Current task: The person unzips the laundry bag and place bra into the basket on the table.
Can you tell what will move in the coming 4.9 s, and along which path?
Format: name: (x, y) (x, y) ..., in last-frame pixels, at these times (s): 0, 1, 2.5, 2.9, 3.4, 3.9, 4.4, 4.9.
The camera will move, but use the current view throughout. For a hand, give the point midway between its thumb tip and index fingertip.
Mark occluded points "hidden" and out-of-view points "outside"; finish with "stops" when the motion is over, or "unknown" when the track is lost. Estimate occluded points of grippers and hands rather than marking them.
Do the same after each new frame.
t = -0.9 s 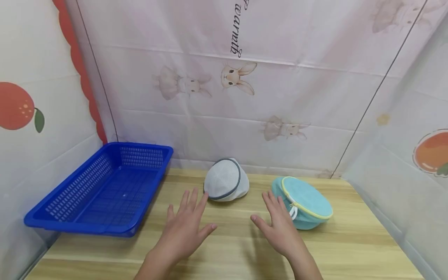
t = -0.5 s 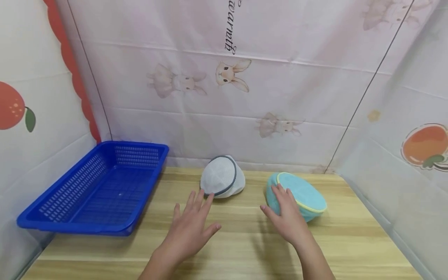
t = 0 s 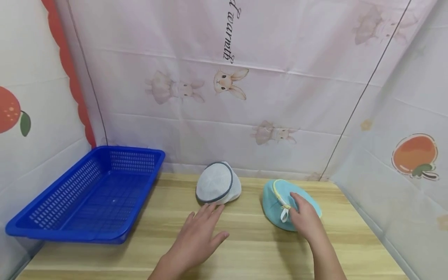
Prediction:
teal mesh laundry bag with yellow zipper: (290, 205) (273, 209) (235, 220) stops
left hand: (222, 218) (229, 219) (230, 220) stops
right hand: (287, 198) (267, 208) (233, 224) (234, 226) (229, 215) (228, 229) stops

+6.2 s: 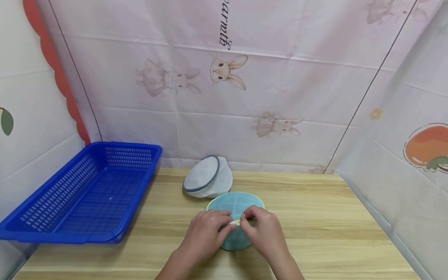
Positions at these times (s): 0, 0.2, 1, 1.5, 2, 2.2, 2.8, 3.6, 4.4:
teal mesh laundry bag with yellow zipper: (235, 220) (235, 220) (235, 220) (234, 220) (230, 222) (229, 222) stops
right hand: (239, 219) (240, 219) (246, 217) (250, 215) (239, 223) (239, 224) (243, 228) (242, 224) (237, 218)

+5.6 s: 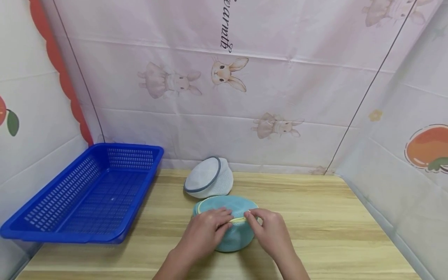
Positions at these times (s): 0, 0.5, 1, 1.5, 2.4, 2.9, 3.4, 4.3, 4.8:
teal mesh laundry bag with yellow zipper: (227, 222) (229, 223) (230, 223) (230, 223) (230, 222) (232, 223) (239, 221) stops
left hand: (231, 221) (226, 216) (230, 218) (234, 220) (227, 215) (225, 214) (232, 221) (231, 219) (226, 216)
right hand: (242, 214) (241, 215) (235, 217) (233, 219) (240, 218) (235, 222) (236, 218) (232, 217) (239, 214)

